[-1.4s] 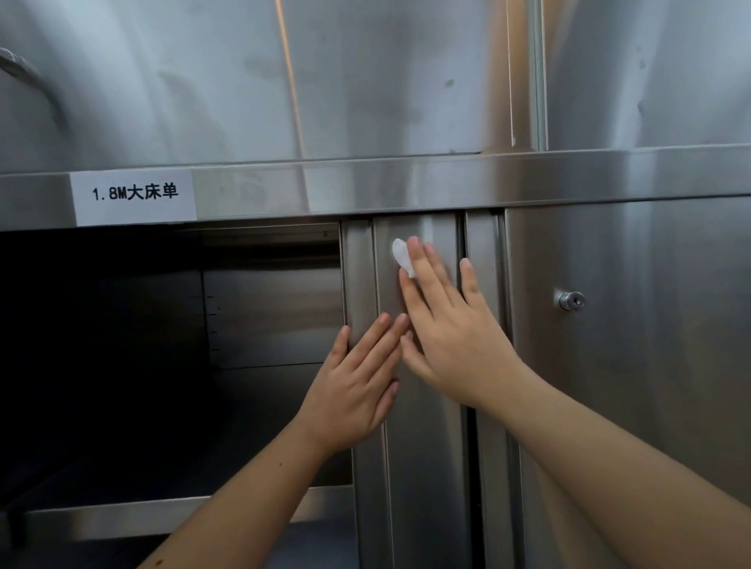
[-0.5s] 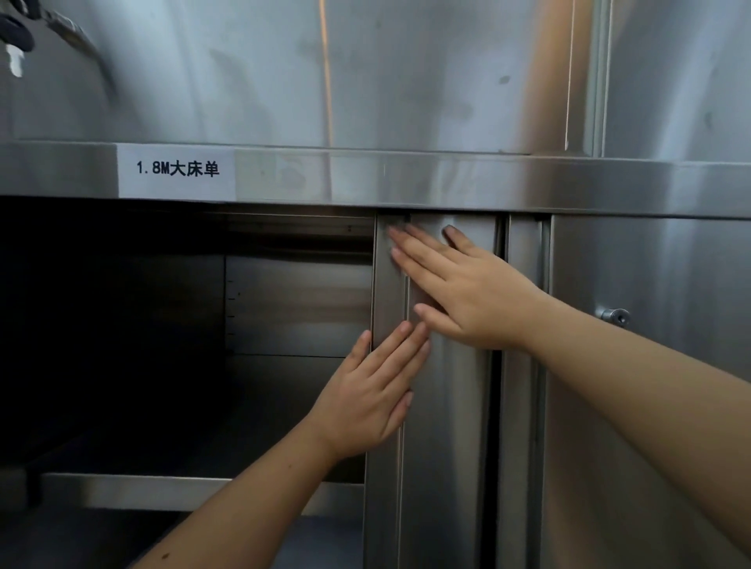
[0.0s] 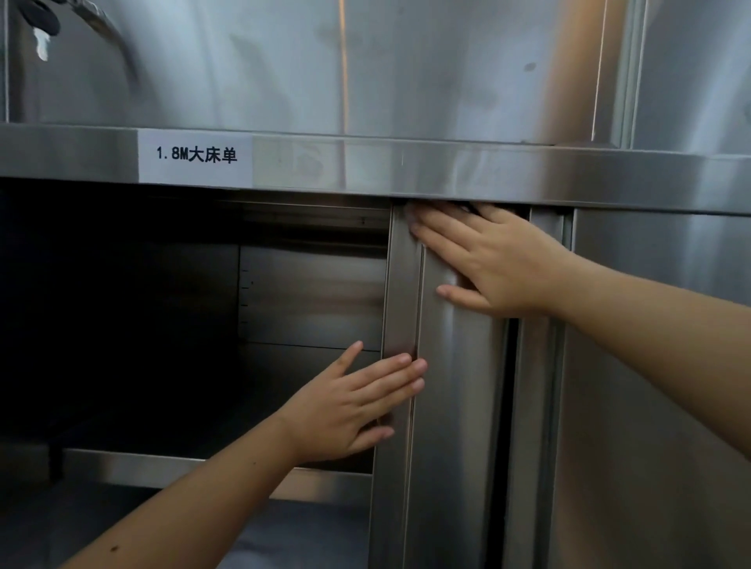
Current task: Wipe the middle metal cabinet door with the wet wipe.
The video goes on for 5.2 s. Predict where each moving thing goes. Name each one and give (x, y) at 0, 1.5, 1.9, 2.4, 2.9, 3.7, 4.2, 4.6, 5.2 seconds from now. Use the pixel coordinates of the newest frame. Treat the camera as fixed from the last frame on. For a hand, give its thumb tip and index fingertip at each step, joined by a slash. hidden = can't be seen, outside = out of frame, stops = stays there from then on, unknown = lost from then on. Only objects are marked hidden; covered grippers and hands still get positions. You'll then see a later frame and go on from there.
white wet wipe: (411, 214) (417, 276) (400, 320) (400, 324) (409, 303) (396, 418) (395, 464) (393, 479) (387, 543)
left hand: (392, 419)/(418, 370) (385, 456)/(412, 415) (385, 470)/(410, 423) (384, 472)/(411, 424) (384, 469)/(409, 422) (364, 512)/(383, 460) (367, 544)/(374, 482) outside/(366, 529) outside
right hand: (437, 279)/(422, 221) (438, 309)/(412, 256) (433, 387)/(408, 329) (442, 379)/(410, 326) (445, 345)/(423, 300) (438, 489)/(410, 424) (436, 542)/(408, 473) (430, 557)/(406, 483) outside/(399, 547)

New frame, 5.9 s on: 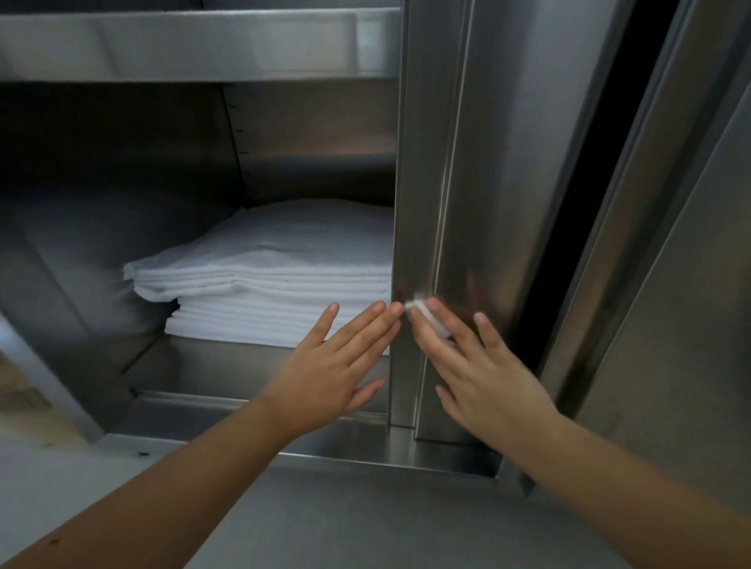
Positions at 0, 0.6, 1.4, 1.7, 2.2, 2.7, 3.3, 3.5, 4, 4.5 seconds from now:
white wet wipe: (427, 316) (426, 337) (422, 371) (419, 392) (414, 420) (408, 435) (394, 437) (394, 432) (398, 376) (402, 376)
left hand: (383, 368)/(392, 310) (379, 391)/(389, 337) (380, 408)/(390, 356) (380, 411)/(390, 358) (382, 413)/(392, 361) (377, 415)/(387, 364) (363, 428)/(370, 368) (359, 426)/(363, 366) (347, 358)/(343, 298) (330, 373)/(330, 313)
right hand: (446, 379)/(428, 318) (430, 397)/(425, 339) (436, 421)/(412, 370) (429, 436)/(412, 389) (409, 475)/(410, 422) (397, 501)/(410, 453) (398, 496)/(396, 457) (399, 513)/(399, 456) (380, 442)/(397, 378) (354, 462)/(388, 395)

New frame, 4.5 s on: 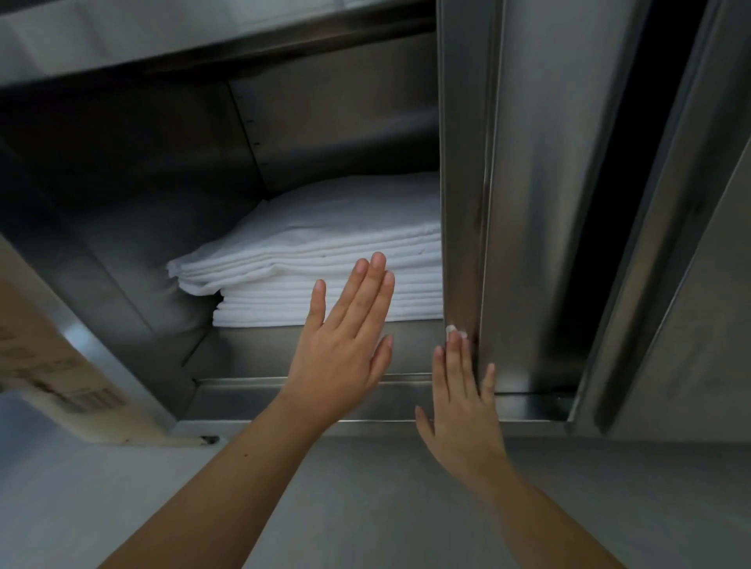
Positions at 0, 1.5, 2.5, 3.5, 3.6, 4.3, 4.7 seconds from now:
white wet wipe: (454, 332) (453, 325) (460, 226) (453, 39) hidden hidden hidden
left hand: (388, 328)/(382, 266) (432, 310)/(437, 255) (431, 221)/(435, 150) (453, 66)/outside (441, 46)/outside outside outside
right hand: (417, 421)/(442, 353) (428, 395)/(441, 327) (425, 315)/(446, 243) (419, 176)/(440, 71) (424, 174)/(440, 63) outside outside

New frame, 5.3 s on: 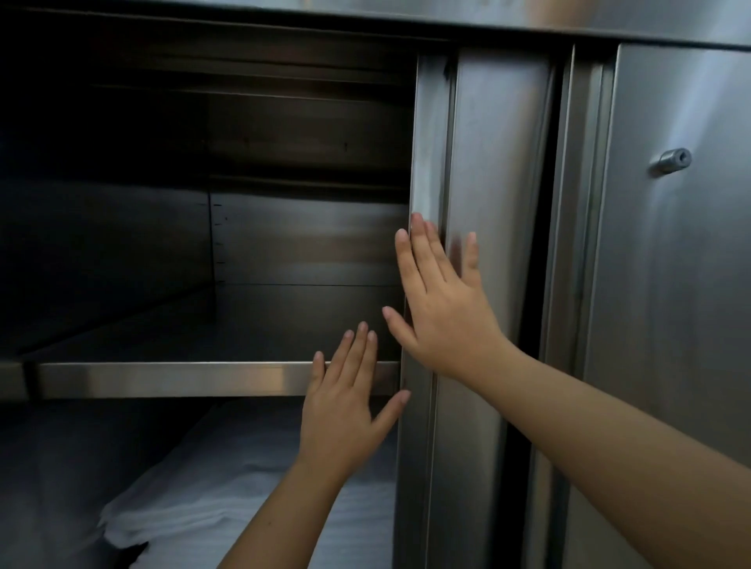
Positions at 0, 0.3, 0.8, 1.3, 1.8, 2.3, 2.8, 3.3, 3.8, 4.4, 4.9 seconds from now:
white wet wipe: hidden hidden hidden hidden hidden hidden hidden (405, 361) (409, 390) (406, 445) (405, 476)
left hand: (405, 385)/(372, 333) (406, 366)/(384, 300) (403, 327)/(412, 271) (397, 325)/(412, 273) (395, 337)/(410, 284) (392, 377)/(408, 324) (389, 467)/(402, 410) (387, 546)/(396, 490) outside/(396, 535) outside outside
right hand: (385, 303)/(405, 230) (388, 235)/(409, 147) (381, 177)/(398, 90) (371, 186)/(399, 105) (375, 201)/(400, 126) (369, 218)/(393, 145) (369, 322)/(392, 258) (366, 400)/(388, 339) (366, 457)/(388, 397) (368, 518)/(382, 457) (376, 543)/(385, 488)

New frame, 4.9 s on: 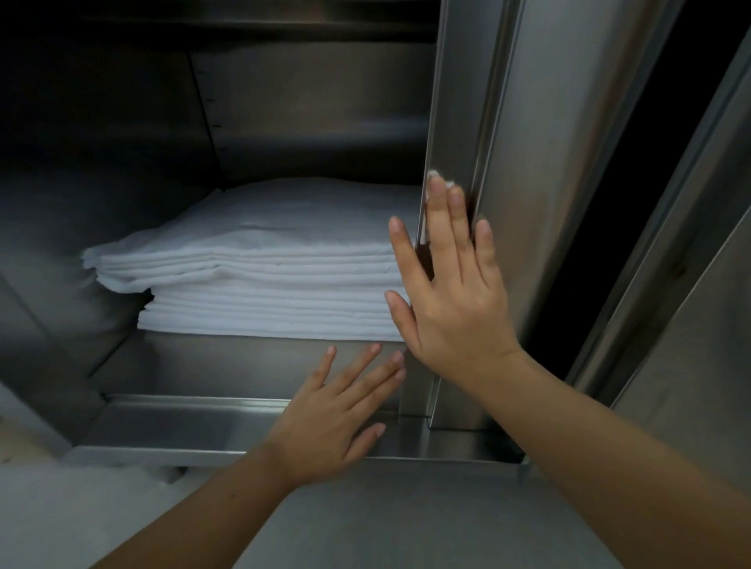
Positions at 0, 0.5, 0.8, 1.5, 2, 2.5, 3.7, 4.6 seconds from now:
white wet wipe: (439, 183) (425, 298) (419, 346) (409, 397) (406, 415) (408, 436) (399, 410) hidden
left hand: (381, 420)/(398, 367) (352, 457)/(346, 410) (352, 459)/(342, 418) (353, 458)/(345, 416) (353, 459)/(346, 415) (351, 462)/(346, 409) (338, 412)/(315, 351) unknown
right hand: (391, 269)/(408, 203) (396, 367)/(400, 313) (394, 412)/(400, 359) (377, 470)/(398, 410) (377, 495)/(401, 434) (381, 523)/(400, 452) (392, 432)/(387, 386) unknown

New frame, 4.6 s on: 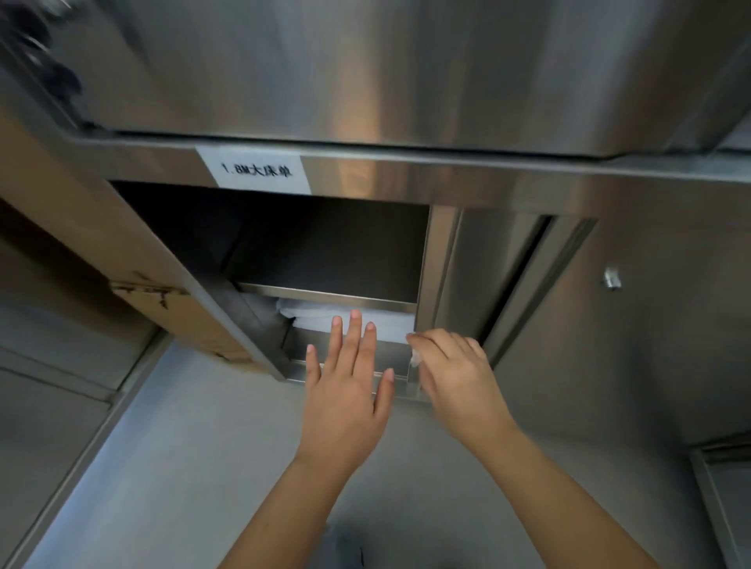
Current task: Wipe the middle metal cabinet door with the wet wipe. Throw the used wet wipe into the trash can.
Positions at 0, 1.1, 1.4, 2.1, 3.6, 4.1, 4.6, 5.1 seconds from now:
white wet wipe: (415, 357) (64, 254) (4, 248) outside hidden hidden hidden hidden
left hand: (390, 366)/(370, 322) outside outside unknown
right hand: (432, 375)/(415, 346) (51, 269)/(28, 241) (1, 264)/outside unknown

